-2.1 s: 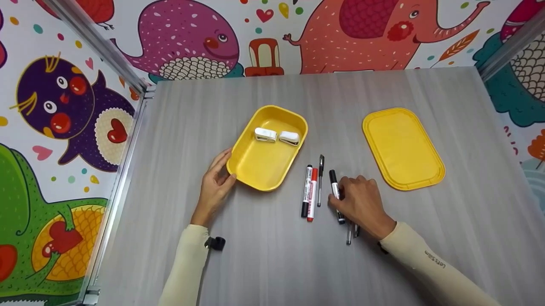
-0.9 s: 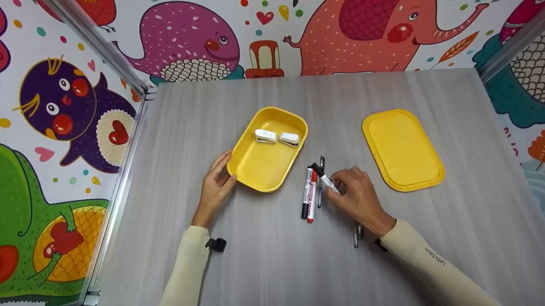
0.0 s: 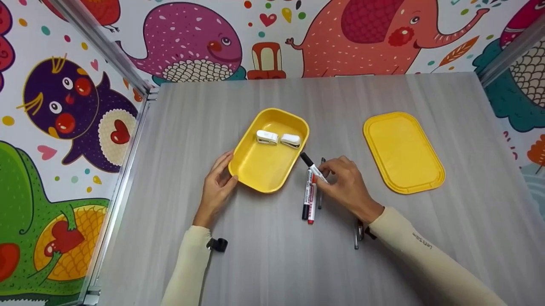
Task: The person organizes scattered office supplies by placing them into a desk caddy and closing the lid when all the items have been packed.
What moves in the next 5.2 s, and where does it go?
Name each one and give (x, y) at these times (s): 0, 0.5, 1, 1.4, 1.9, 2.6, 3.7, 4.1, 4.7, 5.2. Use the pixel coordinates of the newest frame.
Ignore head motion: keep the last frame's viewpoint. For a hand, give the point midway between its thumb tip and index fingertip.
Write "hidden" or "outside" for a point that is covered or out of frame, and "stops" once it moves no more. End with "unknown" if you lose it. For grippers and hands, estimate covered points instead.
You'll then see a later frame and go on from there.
white marker with black cap: (318, 173) (308, 157) (297, 149) (287, 145) (274, 143) (270, 151) (264, 160) stops
right hand: (317, 179) (307, 163) (297, 155) (286, 151) (273, 147) (268, 155) (265, 164) (265, 160) (281, 154) (292, 157)

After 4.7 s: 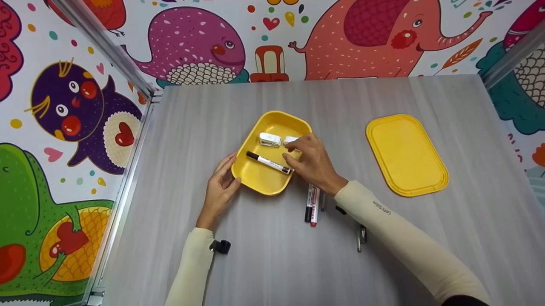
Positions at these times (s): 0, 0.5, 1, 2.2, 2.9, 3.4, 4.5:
right hand: (284, 156) (294, 159) (307, 165) (319, 195) (318, 202) (315, 201) (314, 196)

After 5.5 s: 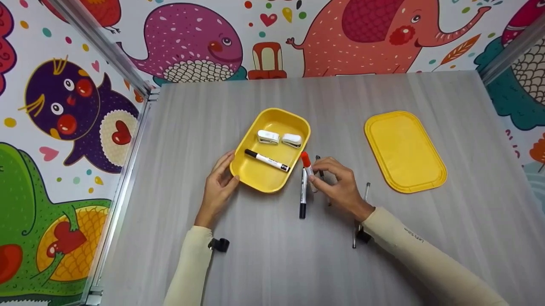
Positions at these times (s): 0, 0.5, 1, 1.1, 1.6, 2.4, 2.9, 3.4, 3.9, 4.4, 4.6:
white marker with red cap: (310, 173) (302, 159) (284, 152) (281, 150) (273, 151) (268, 148) (271, 152) stops
right hand: (309, 178) (301, 165) (285, 157) (282, 156) (272, 158) (266, 154) (267, 158) (272, 149) (283, 152) (295, 164) (298, 168)

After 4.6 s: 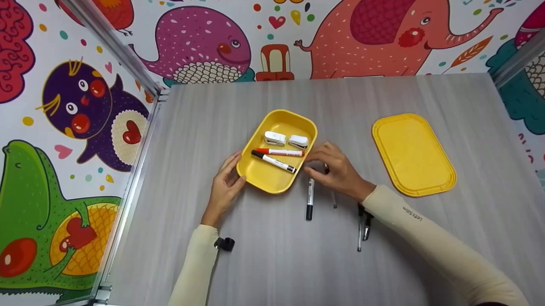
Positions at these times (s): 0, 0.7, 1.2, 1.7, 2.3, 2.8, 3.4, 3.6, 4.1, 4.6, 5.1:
white marker with black cap and blue print: (310, 195) (310, 195) (310, 194) (308, 197) (302, 200) (302, 201) (300, 196) (299, 191) (296, 182) (289, 177) (284, 170)
right hand: (304, 169) (310, 183) (311, 188) (311, 193) (308, 201) (309, 204) (307, 201) (306, 195) (303, 186) (297, 181) (291, 175)

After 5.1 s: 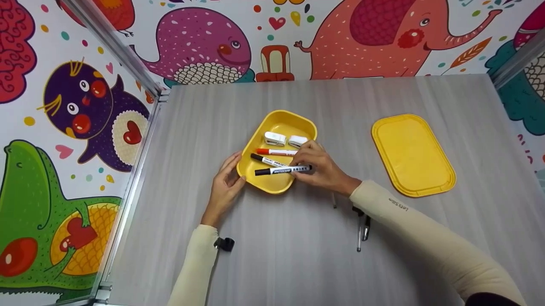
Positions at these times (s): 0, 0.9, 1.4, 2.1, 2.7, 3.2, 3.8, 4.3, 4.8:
white marker with black cap and blue print: (284, 170) (273, 163) (272, 158) (275, 156) stops
right hand: (291, 175) (280, 168) (278, 164) (281, 163) (283, 160) (286, 162) (294, 167) (301, 169) (312, 168)

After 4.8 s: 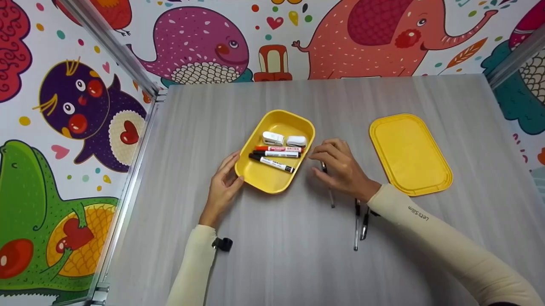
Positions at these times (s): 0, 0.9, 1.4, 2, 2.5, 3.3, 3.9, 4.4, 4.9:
clear pen with black cap: (328, 183) (328, 183) (328, 182) (329, 182) (332, 177) (331, 166) (318, 163) (307, 164) (289, 164)
right hand: (311, 168) (328, 171) (327, 180) (323, 182) (323, 181) (326, 169) (317, 162) (305, 163) (291, 164)

